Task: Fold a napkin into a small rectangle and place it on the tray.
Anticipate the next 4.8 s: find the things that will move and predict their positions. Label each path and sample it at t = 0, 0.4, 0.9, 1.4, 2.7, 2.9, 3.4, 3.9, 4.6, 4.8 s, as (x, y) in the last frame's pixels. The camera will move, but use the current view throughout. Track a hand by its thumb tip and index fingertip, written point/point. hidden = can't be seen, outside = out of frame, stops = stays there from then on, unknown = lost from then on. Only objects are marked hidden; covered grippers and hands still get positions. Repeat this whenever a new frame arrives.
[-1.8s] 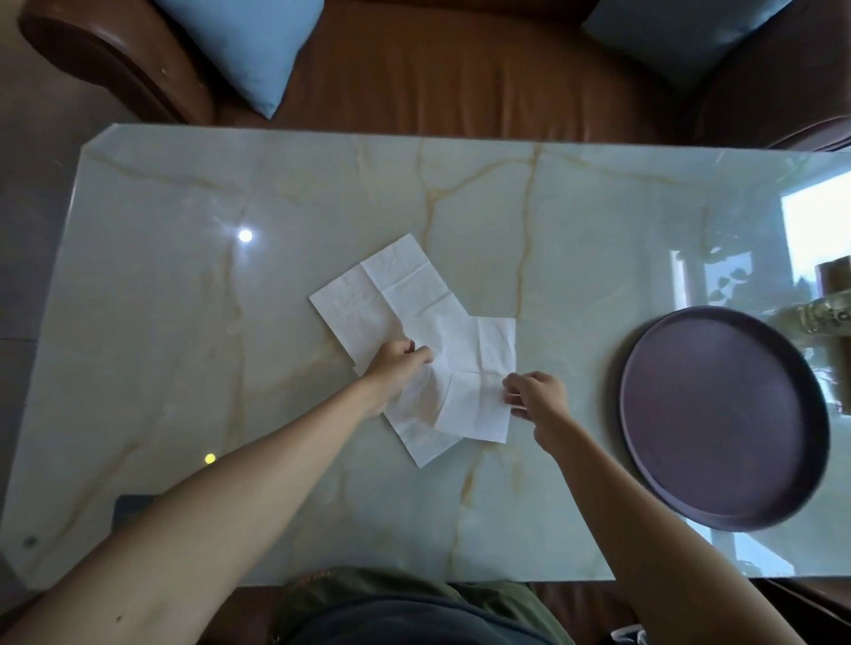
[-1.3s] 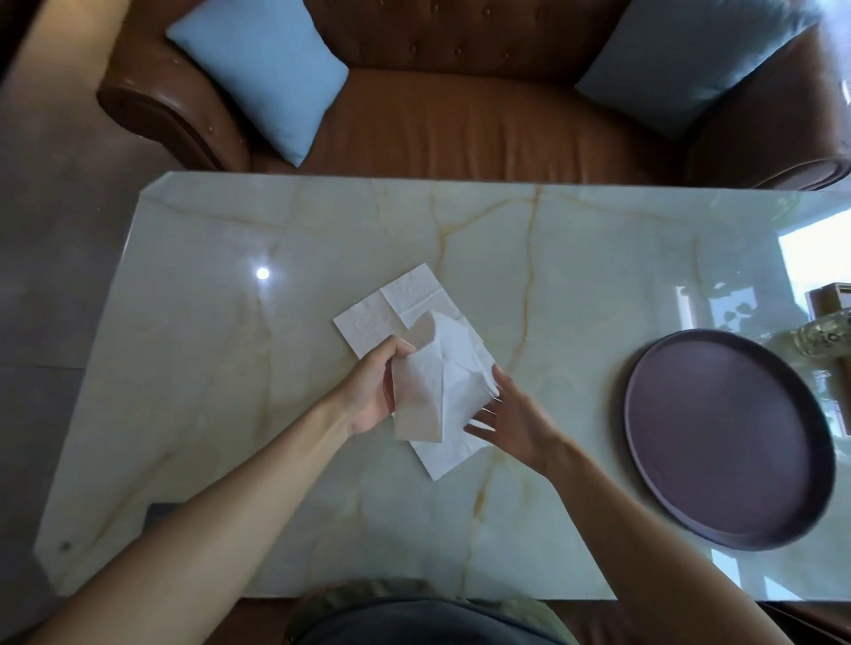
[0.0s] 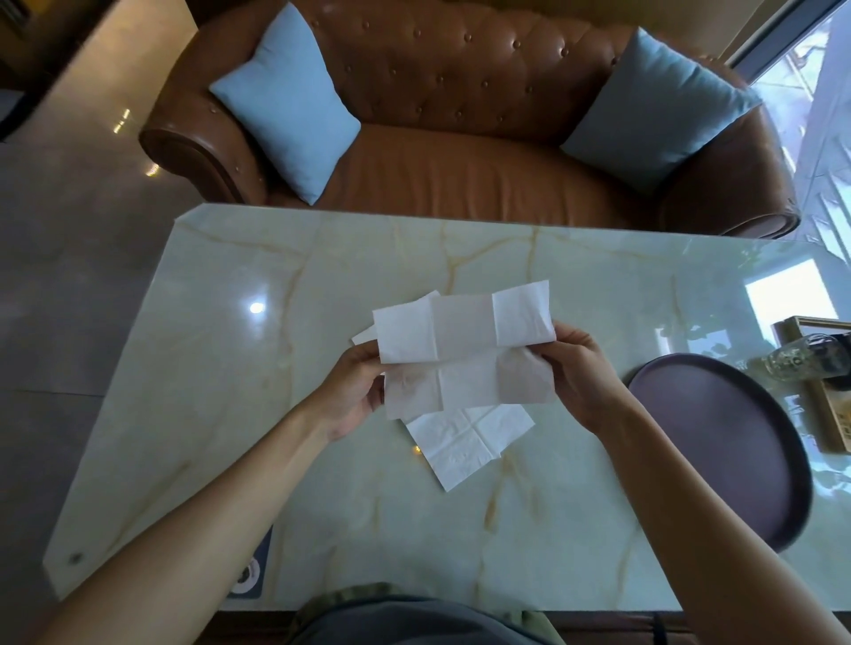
white paper napkin: (465, 354) (458, 368) (450, 378) (466, 386) (472, 392) (473, 386) (461, 401) (462, 390) stops
left hand: (407, 364)/(419, 350) (389, 373)/(398, 376) (379, 354)/(408, 346) (414, 354)/(413, 348) (435, 367)/(428, 384) (444, 376)/(442, 375) (467, 376)/(467, 387) (446, 361)/(437, 379) (417, 363)/(412, 378) (383, 376)/(377, 392)
right hand: (528, 349)/(516, 342) (533, 348)/(534, 354) (504, 350)/(503, 326) (513, 344)/(507, 336) (518, 366)/(519, 366) (514, 365)/(516, 366) (479, 372)/(477, 377) (511, 361)/(512, 369) (481, 365)/(490, 374) (488, 363)/(493, 370)

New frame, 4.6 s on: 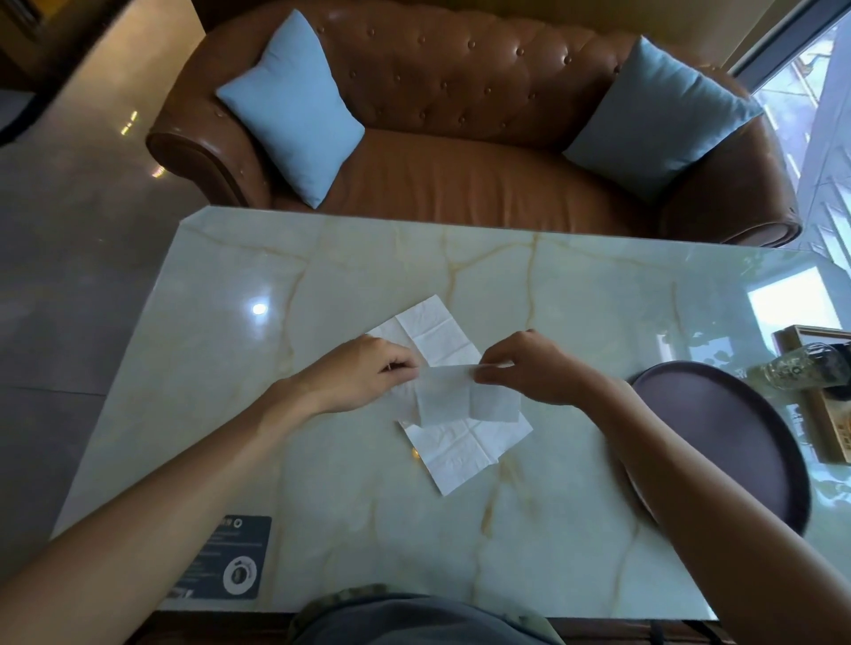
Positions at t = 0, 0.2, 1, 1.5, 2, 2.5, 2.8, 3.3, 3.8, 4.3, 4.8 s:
white paper napkin: (452, 395) (454, 395) (473, 384) (487, 373) (484, 375) (469, 363) (469, 366) (471, 354) (470, 356) (471, 371) (465, 376)
left hand: (415, 368)/(410, 382) (382, 380)/(375, 395) (466, 364)/(453, 386) (462, 356)/(486, 349) (470, 340)/(479, 347) (454, 328)/(462, 339) (456, 323)/(461, 316) (446, 345)/(451, 304) (448, 351)/(453, 344) (457, 351)/(458, 356) (449, 342)/(449, 356)
right hand: (478, 371)/(487, 380) (485, 369)/(490, 376) (505, 364)/(504, 352) (506, 354)/(506, 321) (496, 348)/(498, 356) (522, 348)/(518, 343) (493, 356)/(479, 351) (501, 347)/(513, 315) (493, 365)/(488, 349) (482, 356)/(482, 362) (486, 346)/(496, 369)

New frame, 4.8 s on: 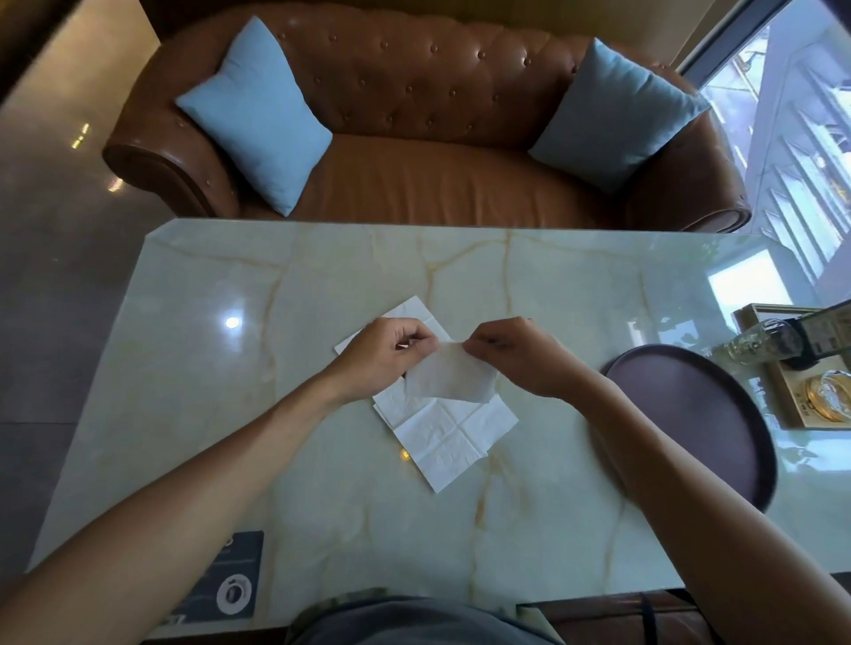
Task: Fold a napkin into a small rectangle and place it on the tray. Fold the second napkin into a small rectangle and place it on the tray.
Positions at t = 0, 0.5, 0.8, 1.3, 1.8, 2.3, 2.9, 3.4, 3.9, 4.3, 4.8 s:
white paper napkin: (451, 372) (501, 389) (573, 394) (654, 427) (656, 442) (655, 448) (671, 449) stops
white paper napkin: (447, 426) (447, 426) (447, 426) (447, 426) (447, 426) (447, 426) (447, 426) (447, 426) (440, 425) (449, 413) (475, 414)
left hand: (434, 339)/(434, 354) (496, 357)/(496, 368) (558, 379)/(557, 371) (649, 405)/(647, 401) (653, 429)/(652, 417) (649, 423)/(641, 412) (568, 378)/(566, 380) (427, 400)/(405, 392) (402, 403)/(385, 412) (388, 386)/(380, 400) (425, 394)/(418, 422)
right hand: (470, 341)/(481, 363) (528, 383)/(510, 379) (608, 394)/(594, 393) (692, 437)/(687, 442) (688, 456)/(687, 453) (693, 464)/(703, 467) (648, 417)/(652, 425) (497, 411)/(510, 393) (475, 401)/(484, 401) (486, 388)/(490, 396) (512, 400)/(513, 405)

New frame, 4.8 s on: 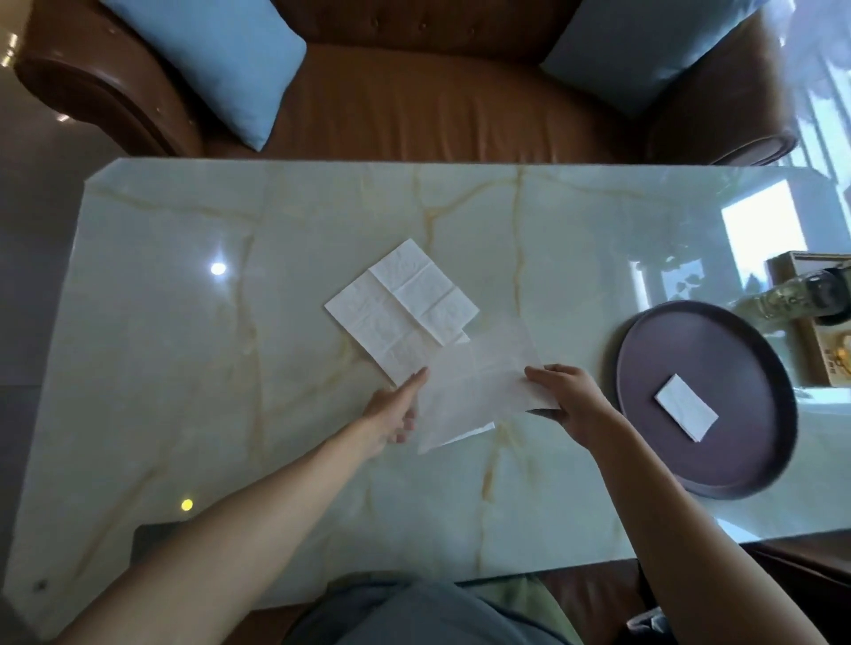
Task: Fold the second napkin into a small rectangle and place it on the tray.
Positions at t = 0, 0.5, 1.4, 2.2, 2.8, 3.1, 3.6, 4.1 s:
white paper napkin: (481, 383) (528, 443) (588, 386) (527, 344) (536, 361) (542, 385) (548, 386) (529, 368)
left hand: (426, 368)/(420, 397) (475, 407)/(471, 407) (529, 370)/(534, 372) (500, 321)/(531, 323) (539, 333)/(526, 269) (560, 355)/(544, 351) (551, 343)/(536, 358) (531, 320)/(520, 336)
right hand: (525, 374)/(526, 378) (565, 457)/(566, 447) (657, 353)/(657, 358) (587, 330)/(587, 326) (562, 347)/(567, 353) (567, 352)/(563, 354) (562, 342)/(566, 353) (584, 329)/(585, 347)

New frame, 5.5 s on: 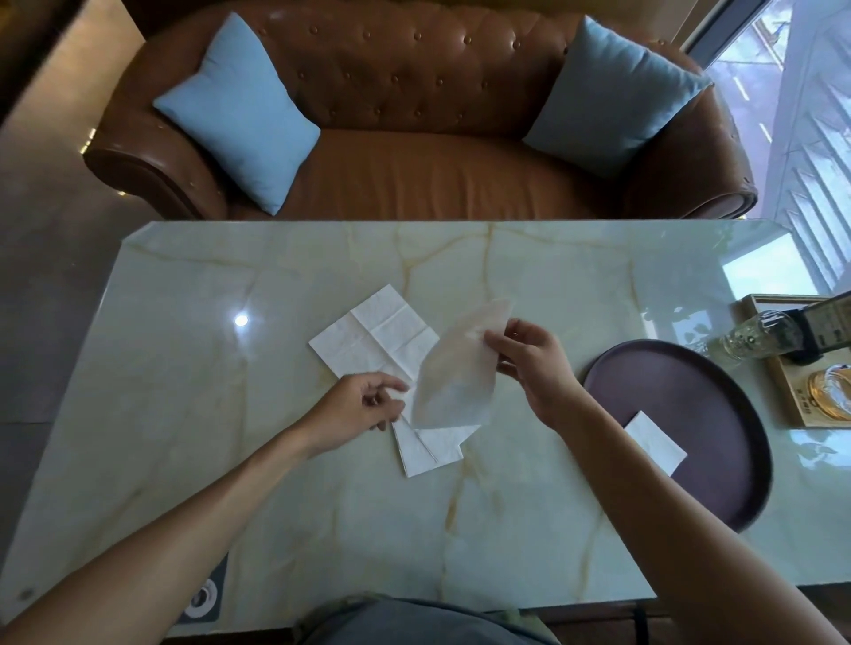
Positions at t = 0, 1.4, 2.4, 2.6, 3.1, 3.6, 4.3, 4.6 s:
white paper napkin: (460, 372) (480, 361) (474, 369) (472, 369) (457, 352) (466, 355) (463, 340) (464, 351)
left hand: (406, 403)/(409, 389) (442, 339)/(466, 324) (463, 342)/(459, 349) (461, 336)/(463, 349) (447, 324)/(446, 338) (442, 346)/(433, 324) (448, 368)/(448, 336) (443, 356)/(449, 350)
right hand: (486, 337)/(482, 338) (495, 340)/(494, 334) (474, 341)/(474, 350) (471, 338)/(473, 350) (507, 320)/(496, 333) (485, 334)/(479, 332) (484, 358)/(480, 337) (485, 355)/(484, 350)

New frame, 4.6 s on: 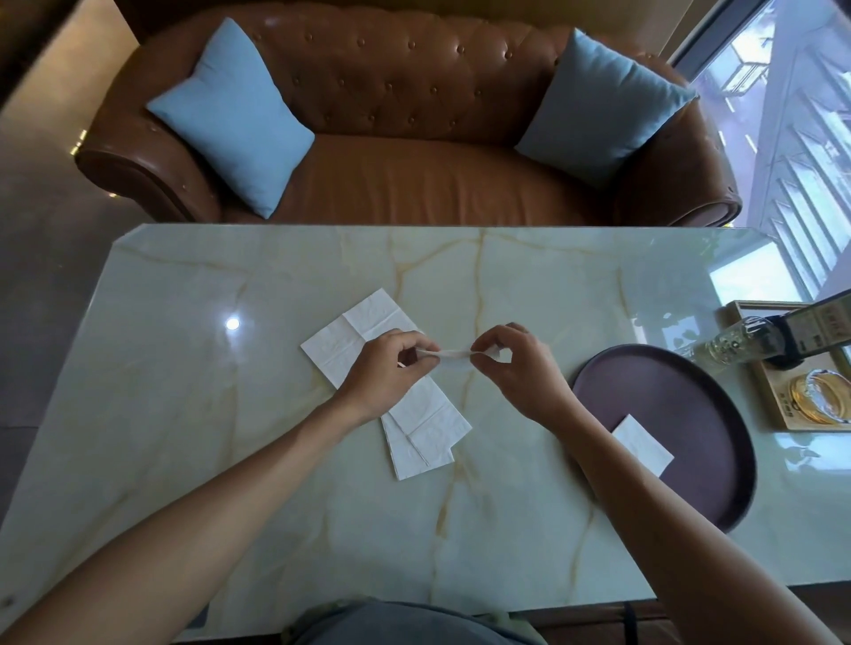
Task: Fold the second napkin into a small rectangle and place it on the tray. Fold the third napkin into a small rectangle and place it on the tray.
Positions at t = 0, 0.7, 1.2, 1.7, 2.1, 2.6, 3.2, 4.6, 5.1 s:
white paper napkin: (455, 354) (469, 374) (472, 385) (500, 394) (563, 421) (627, 441) (638, 447) (647, 451) (647, 451)
left hand: (434, 359)/(440, 353) (433, 354)/(445, 358) (454, 365)/(462, 372) (494, 365)/(489, 381) (569, 391)/(565, 405) (624, 425)/(616, 409) (628, 428)/(623, 422) (514, 387)/(513, 383) (401, 424)/(383, 416)
right hand: (476, 358)/(474, 353) (481, 355)/(477, 351) (472, 363)/(470, 370) (524, 373)/(521, 381) (606, 399)/(587, 399) (658, 447)/(643, 442) (666, 460)/(656, 464) (600, 399)/(605, 405) (444, 422)/(461, 401)

